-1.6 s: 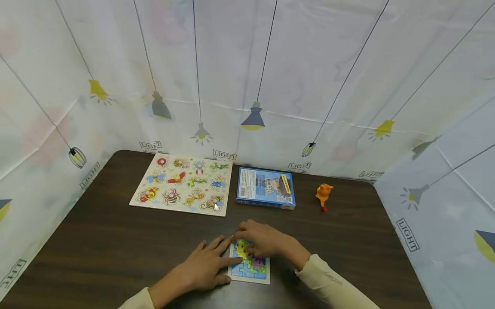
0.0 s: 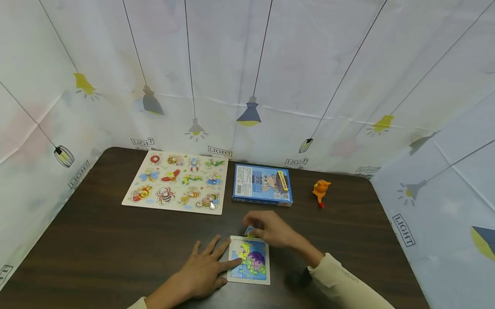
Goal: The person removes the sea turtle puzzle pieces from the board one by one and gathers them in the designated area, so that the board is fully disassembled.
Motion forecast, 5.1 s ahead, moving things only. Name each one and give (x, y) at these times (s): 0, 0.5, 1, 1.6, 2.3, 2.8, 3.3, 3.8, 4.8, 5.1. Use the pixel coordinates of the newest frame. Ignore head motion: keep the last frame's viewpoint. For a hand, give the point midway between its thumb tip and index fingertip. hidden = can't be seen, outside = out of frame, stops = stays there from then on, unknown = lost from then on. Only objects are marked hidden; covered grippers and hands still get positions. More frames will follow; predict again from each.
blue and yellow corner puzzle piece: (251, 232) (278, 228) stops
yellow and blue edge puzzle piece: (250, 246) (250, 246) (250, 246) (249, 246) (277, 229) (291, 228) stops
blue corner puzzle piece with pink and purple patches: (261, 248) (261, 248) (261, 248) (261, 248) (261, 248) (261, 248) (261, 248) (261, 248) (261, 247) (265, 239)
right hand: (256, 228) (283, 221) (266, 229) (254, 245) (282, 227) (298, 224) (296, 224) (286, 224) (266, 245) (274, 234)

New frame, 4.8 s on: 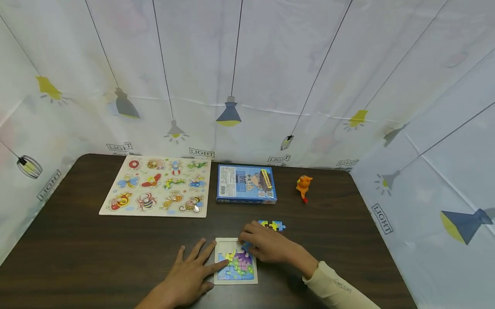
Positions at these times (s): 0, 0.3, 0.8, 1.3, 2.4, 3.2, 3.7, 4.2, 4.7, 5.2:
blue corner puzzle piece with pink and purple patches: (247, 246) (249, 238) (294, 228) stops
blue edge puzzle piece with yellow patch: (224, 258) (224, 258) (224, 258) (224, 258) (224, 258) (221, 259) (224, 258) (223, 259) (261, 241) (262, 241)
right hand: (252, 243) (259, 232) (297, 221) (295, 220) (226, 249) (230, 254) (229, 254) (228, 256) (265, 237) (267, 236)

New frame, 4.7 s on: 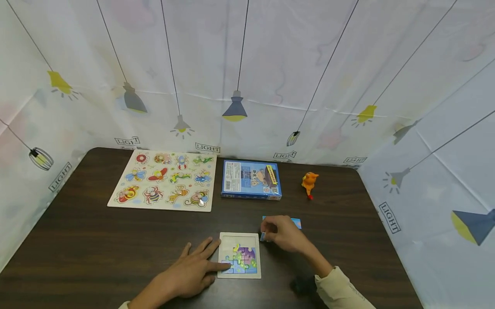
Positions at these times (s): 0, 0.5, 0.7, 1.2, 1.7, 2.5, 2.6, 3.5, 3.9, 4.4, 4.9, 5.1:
green, yellow and purple puzzle piece: (240, 254) (240, 254) (240, 254) (240, 254) (240, 253) (253, 246) (270, 240) (284, 238) stops
right hand: (269, 233) (272, 232) (272, 231) (270, 229) (247, 248) (265, 238) (277, 233) (290, 229) (269, 235) (258, 250) stops

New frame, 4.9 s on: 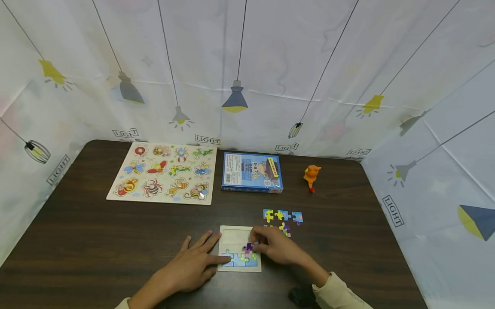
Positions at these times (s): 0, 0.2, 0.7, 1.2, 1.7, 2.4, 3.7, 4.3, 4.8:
purple turtle shell puzzle piece: (249, 248) (248, 246) (290, 226) (299, 232) stops
light blue corner puzzle piece: (229, 261) (229, 261) (229, 261) (229, 261) (229, 261) (231, 259) (238, 256) (270, 251) (269, 251)
right hand: (261, 244) (260, 242) (298, 225) (308, 228) (308, 226) (239, 253) (249, 248) (278, 245) (275, 239)

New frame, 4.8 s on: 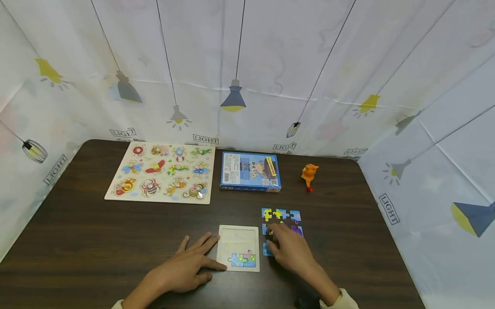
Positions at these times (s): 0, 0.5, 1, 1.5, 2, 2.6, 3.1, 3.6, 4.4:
blue edge puzzle piece with green patch: (237, 261) (235, 260) (234, 260) (253, 249) (281, 249) (283, 250) stops
blue, green and purple corner puzzle piece: (250, 260) (250, 260) (250, 260) (250, 260) (250, 260) (250, 260) (250, 260) (249, 261) (298, 251)
right hand: (273, 237) (243, 255) (243, 258) (261, 247) (288, 245) (288, 244) (281, 235) (256, 256) (303, 242)

